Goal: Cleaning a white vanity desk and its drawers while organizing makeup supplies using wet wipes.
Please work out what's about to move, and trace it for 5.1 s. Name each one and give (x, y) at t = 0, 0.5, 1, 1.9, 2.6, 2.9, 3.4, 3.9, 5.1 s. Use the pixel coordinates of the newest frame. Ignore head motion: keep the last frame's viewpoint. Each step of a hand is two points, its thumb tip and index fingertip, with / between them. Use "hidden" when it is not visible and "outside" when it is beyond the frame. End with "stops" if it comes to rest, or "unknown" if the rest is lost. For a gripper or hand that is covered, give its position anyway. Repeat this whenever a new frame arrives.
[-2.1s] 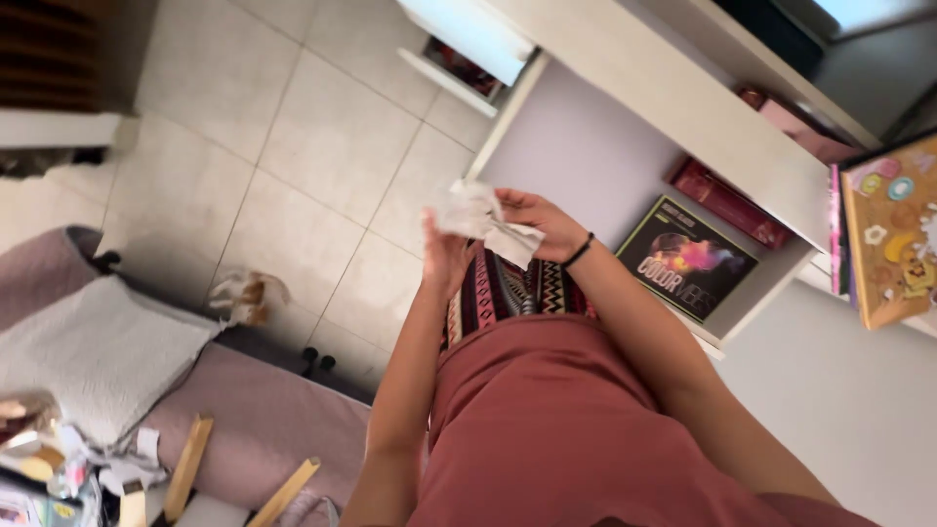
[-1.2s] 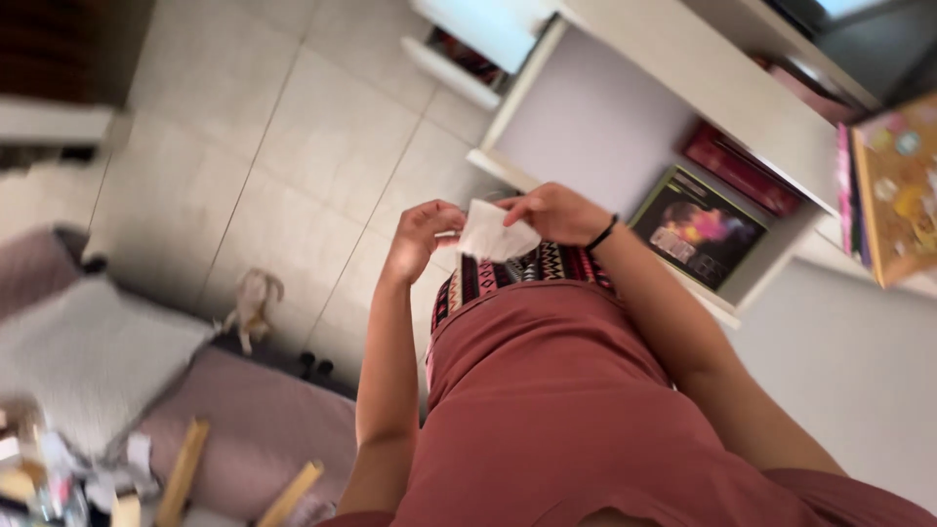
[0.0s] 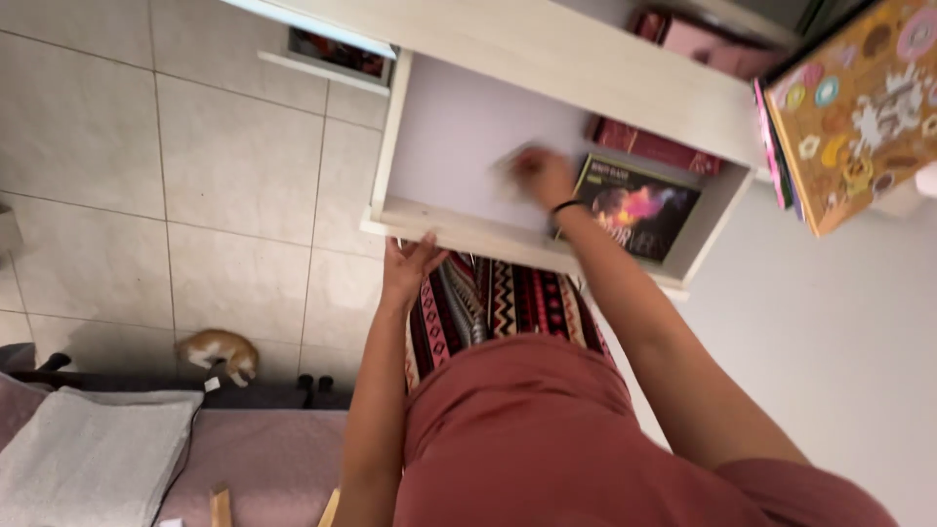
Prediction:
white wet wipe: (511, 171) (473, 114) hidden hidden (491, 114) (478, 130) (458, 157) (438, 182) (522, 191)
left hand: (431, 232)/(407, 214) (428, 236)/(407, 218) (427, 236)/(402, 220) (429, 230)/(408, 209) (419, 245)/(404, 229) (422, 238)/(399, 214) (428, 236)/(404, 221) (428, 229)/(402, 206) (424, 226)/(386, 217)
right hand: (503, 162)/(497, 167) (485, 105)/(481, 103) (446, 87)/(438, 65) (512, 222)/(495, 215) (466, 162)/(486, 112) (526, 75)/(542, 45) (439, 64)/(443, 46) (460, 196)/(443, 192) (533, 223)/(523, 215)

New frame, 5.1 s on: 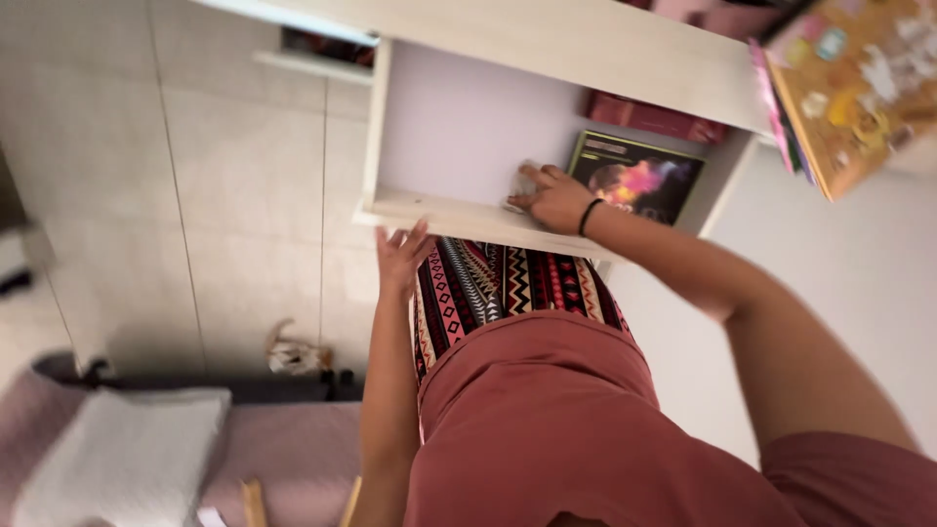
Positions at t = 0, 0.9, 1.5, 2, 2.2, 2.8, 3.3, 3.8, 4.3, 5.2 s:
white wet wipe: (523, 184) (620, 216) (704, 243) (882, 136) (889, 129) (811, 19) (865, 89) (904, 140) (886, 151) (886, 151)
stack of makeup palettes with orange Bakery cover: (861, 85) (861, 85) (861, 85) (861, 85) (872, 65) (810, 84) (815, 81) (795, 98) (633, 208) (489, 89)
left hand: (424, 224)/(388, 217) (511, 175)/(535, 164) (685, 225)/(684, 219) (817, 119)/(844, 65) (830, 70)/outside outside (851, 26)/(826, 1) (790, 57)/(784, 26) (578, 205)/(572, 164) (434, 144)/(397, 126)
right hand: (534, 216)/(525, 209) (654, 241)/(654, 231) (709, 258)/(703, 239) (878, 152)/(909, 138) (852, 131)/(915, 95) (774, 60)/outside (851, 152)/outside (874, 148)/(933, 145) (734, 228)/(698, 199) (540, 109)/(550, 91)

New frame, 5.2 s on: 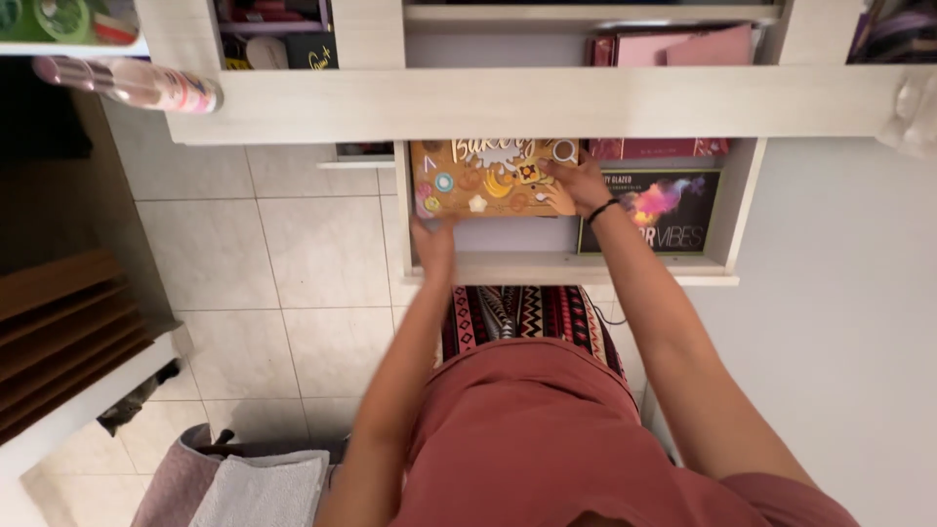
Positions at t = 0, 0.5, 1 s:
stack of makeup palettes with orange Bakery cover: (495, 158) (492, 118) (489, 118)
left hand: (456, 214)/(425, 205) (454, 169)/(466, 172) (451, 162)/(464, 163)
right hand: (540, 165)/(547, 147) (526, 218)/(575, 157) (532, 244)/(546, 203)

